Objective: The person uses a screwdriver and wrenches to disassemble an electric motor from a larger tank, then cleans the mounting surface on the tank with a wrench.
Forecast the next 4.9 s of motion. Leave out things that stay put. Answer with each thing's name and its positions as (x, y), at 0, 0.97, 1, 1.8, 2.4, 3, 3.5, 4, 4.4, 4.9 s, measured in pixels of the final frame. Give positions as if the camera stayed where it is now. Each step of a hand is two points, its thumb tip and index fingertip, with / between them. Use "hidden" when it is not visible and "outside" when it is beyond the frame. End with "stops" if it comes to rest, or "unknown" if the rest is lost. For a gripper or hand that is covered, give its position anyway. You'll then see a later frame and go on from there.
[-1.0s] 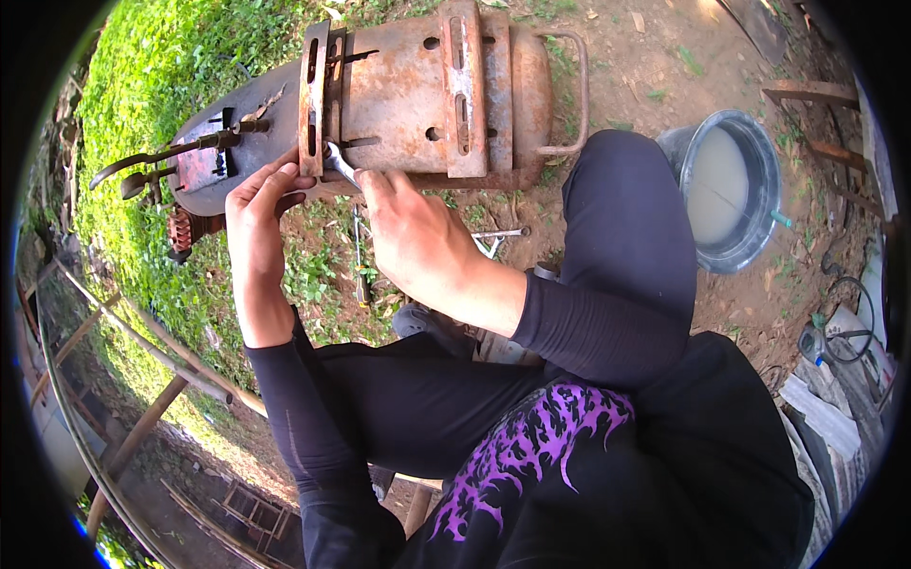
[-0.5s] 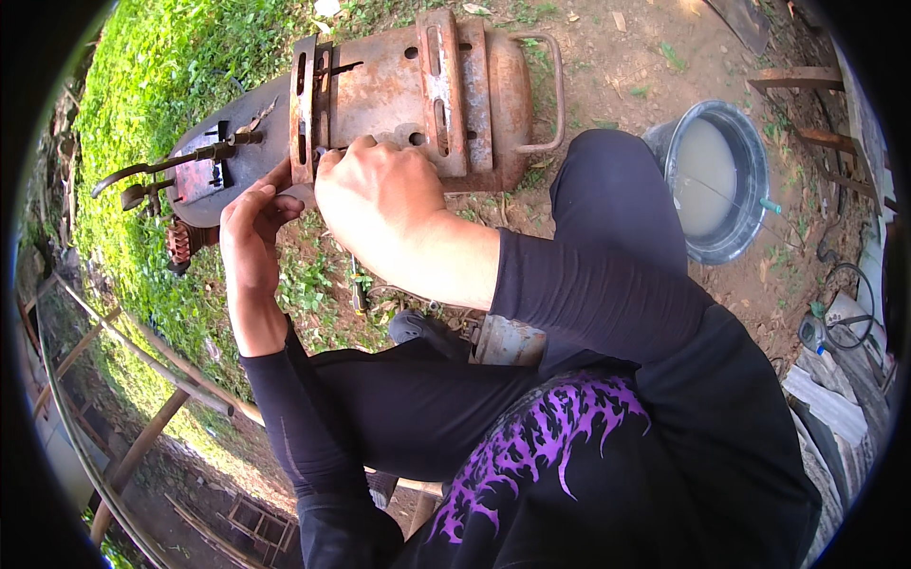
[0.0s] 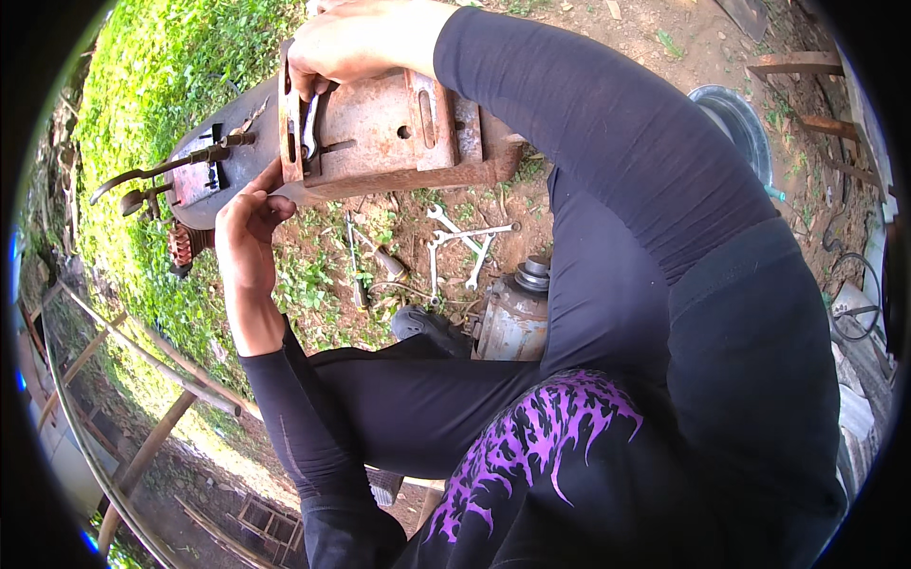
silver combination wrench: (312, 119) (327, 202) (325, 203) (318, 195) (356, 177) (361, 167) (359, 150) (329, 120) (313, 120) (352, 20)
left hand: (253, 195)/(277, 167) (256, 200)/(280, 171) (256, 199)/(280, 171) (260, 205)/(285, 174) (263, 210)/(283, 171) (261, 208)/(282, 171) (261, 206)/(280, 170) (263, 207)/(283, 170) (264, 206)/(284, 171) (277, 194)/(285, 162)
right hand: (319, 89)/(310, 96) (332, 224)/(340, 228) (329, 223)/(338, 228) (314, 211)/(308, 229) (377, 185)/(374, 166) (377, 161)/(367, 164) (376, 139)/(357, 140) (332, 104)/(340, 112) (301, 79)/(305, 96) outside/(374, 12)

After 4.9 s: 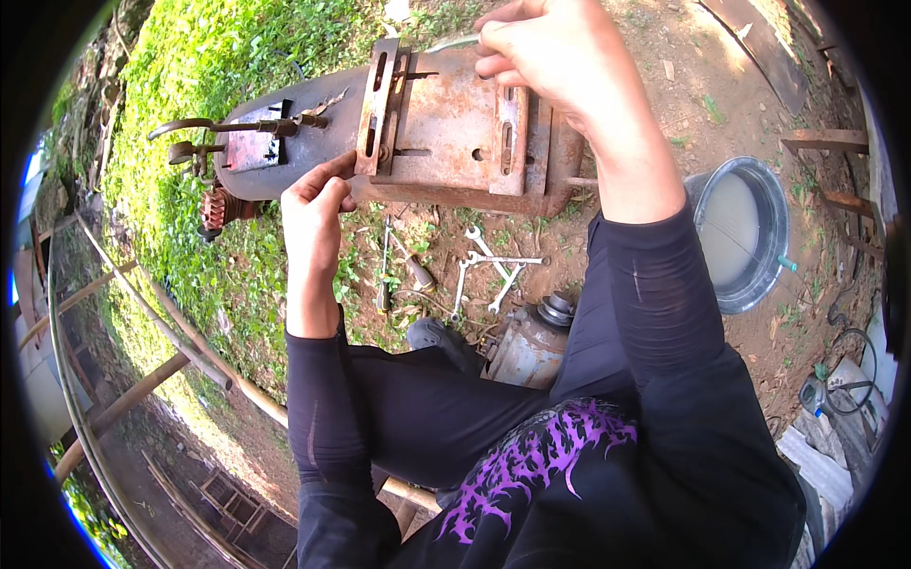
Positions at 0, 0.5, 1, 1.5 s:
silver combination wrench: (464, 41) (431, 70) (416, 63) (419, 49)
left hand: (341, 182)/(351, 153) (367, 160)/(354, 164) (363, 162)/(350, 164) (357, 164)/(346, 165)
right hand: (487, 26)/(483, 39) (453, 74)/(459, 75) (441, 45)/(445, 37) (442, 14)/(448, 16)

